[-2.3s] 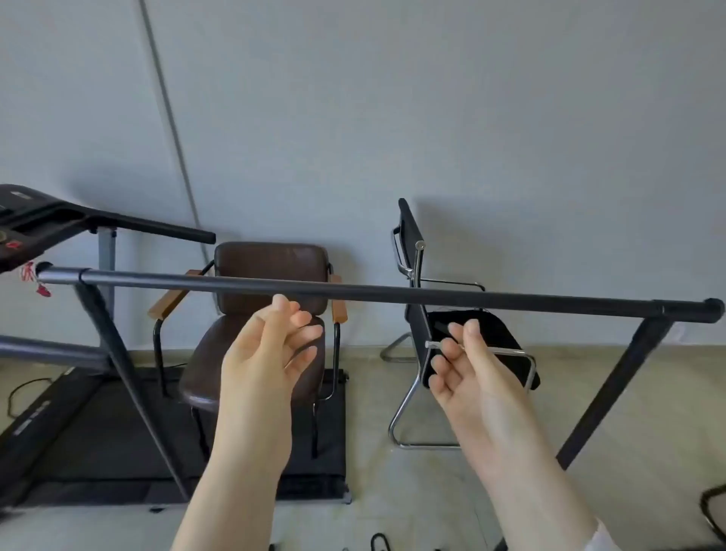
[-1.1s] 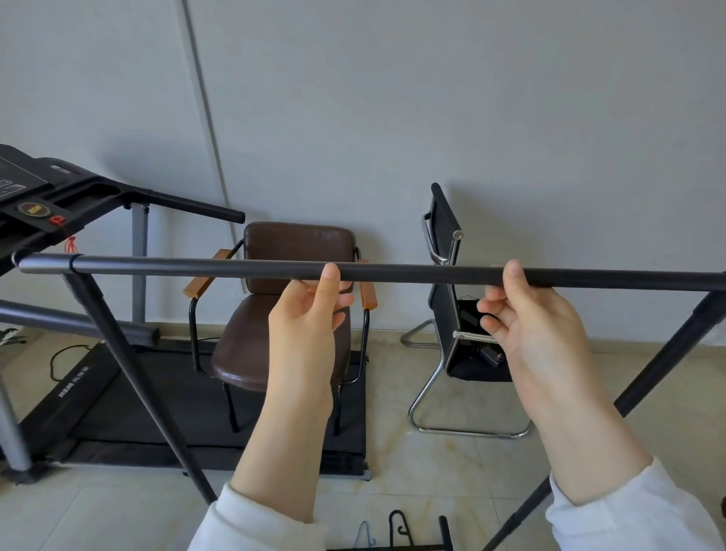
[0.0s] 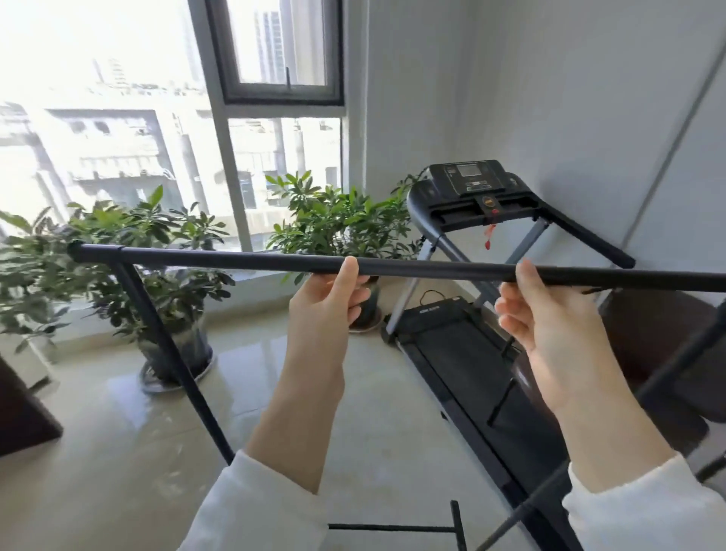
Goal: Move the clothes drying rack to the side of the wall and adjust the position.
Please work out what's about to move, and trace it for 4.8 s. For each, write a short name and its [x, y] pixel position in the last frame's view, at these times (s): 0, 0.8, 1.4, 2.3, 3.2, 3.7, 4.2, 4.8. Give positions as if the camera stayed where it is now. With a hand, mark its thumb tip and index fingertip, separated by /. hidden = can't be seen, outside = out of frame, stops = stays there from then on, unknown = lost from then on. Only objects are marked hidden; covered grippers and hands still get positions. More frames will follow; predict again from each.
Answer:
black clothes drying rack: [425, 269] outside hidden hidden hidden hidden hidden hidden
left hand: [351, 254]/[363, 265] outside unknown
right hand: [522, 259]/[502, 279] outside unknown

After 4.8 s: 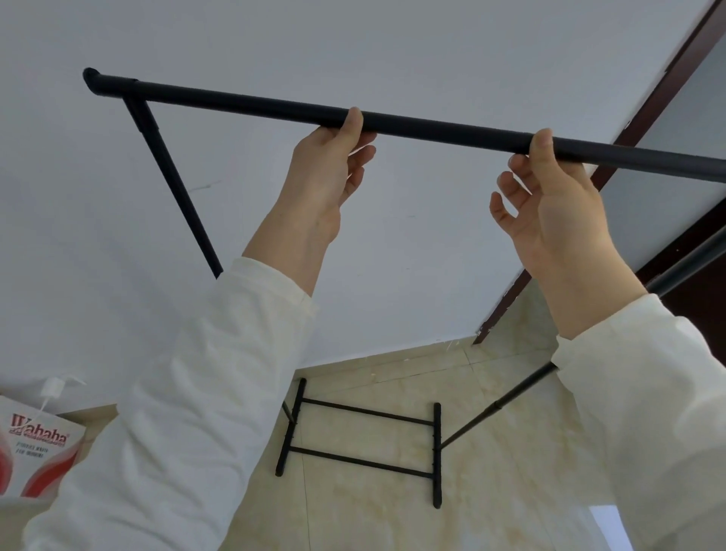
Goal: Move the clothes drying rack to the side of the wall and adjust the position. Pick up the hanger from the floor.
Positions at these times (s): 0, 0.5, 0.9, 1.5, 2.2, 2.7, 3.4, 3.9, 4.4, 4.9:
black clothes drying rack: [431, 131] [430, 135] [444, 134] [506, 139] [457, 94] [444, 82] [479, 89] [677, 85] hidden hidden
left hand: [354, 109]/[371, 118] [349, 113]/[365, 124] [395, 137]/[401, 144] [676, 166]/[662, 155] [608, 102]/[589, 104] [580, 70]/[560, 74] [598, 79]/[579, 84] outside outside unknown
right hand: [539, 133]/[524, 143] [529, 136]/[514, 150] [558, 239]/[542, 240] [621, 297]/[632, 288] [581, 237]/[581, 233] [559, 192]/[559, 189] [568, 188]/[569, 188] outside outside unknown

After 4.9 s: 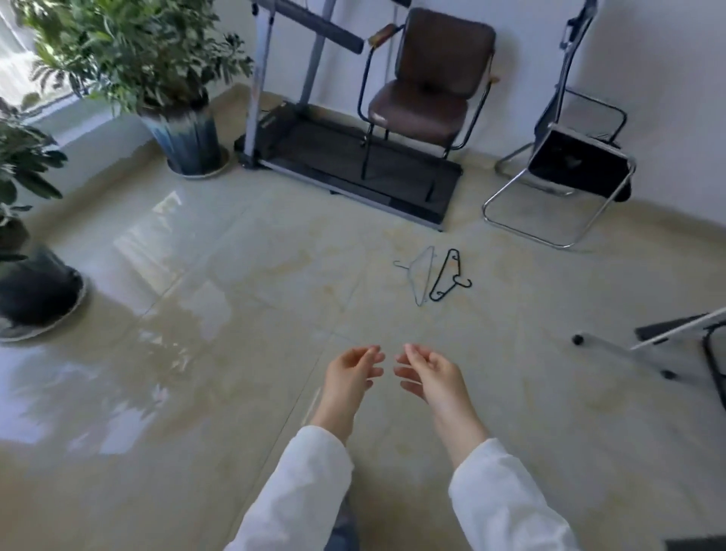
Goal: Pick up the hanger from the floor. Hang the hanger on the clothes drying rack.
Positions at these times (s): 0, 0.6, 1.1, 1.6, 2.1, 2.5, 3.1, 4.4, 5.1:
blue wire hanger: [420, 275] [420, 275] [420, 275] [420, 275] [420, 275] [420, 274] [426, 266] [439, 175] [390, 215]
black plastic hanger: [449, 276] [449, 276] [449, 276] [449, 276] [449, 276] [447, 278] [449, 267] [439, 174] [387, 218]
left hand: [375, 348]/[381, 347] [400, 213]/[404, 214] [445, 191]/[450, 191] [424, 237]/[428, 237] [408, 273]/[405, 275] [410, 274]/[409, 274] [420, 268]/[420, 268] [435, 165]/[433, 166] [375, 207]/[379, 208]
right hand: [403, 347]/[399, 350] [457, 212]/[455, 211] [488, 195]/[486, 198] [466, 245]/[465, 247] [451, 283]/[451, 289] [449, 286]/[448, 293] [450, 274]/[450, 274] [438, 179]/[441, 173] [400, 228]/[403, 222]

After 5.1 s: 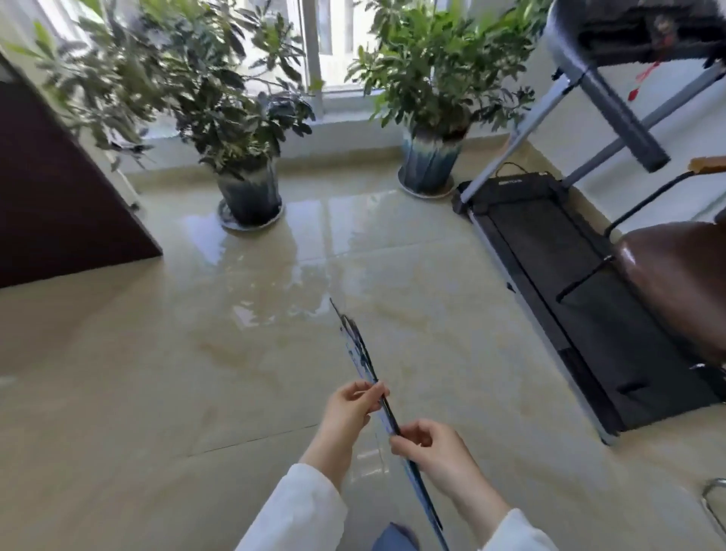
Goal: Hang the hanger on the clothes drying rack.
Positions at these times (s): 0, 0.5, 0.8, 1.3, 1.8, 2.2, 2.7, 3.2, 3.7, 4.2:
blue wire hanger: [383, 415] outside hidden hidden hidden hidden hidden hidden hidden hidden
black plastic hanger: [388, 409] outside outside hidden hidden hidden hidden hidden hidden hidden
left hand: [384, 382]/[386, 390] outside outside unknown
right hand: [387, 439]/[394, 439] outside outside outside unknown

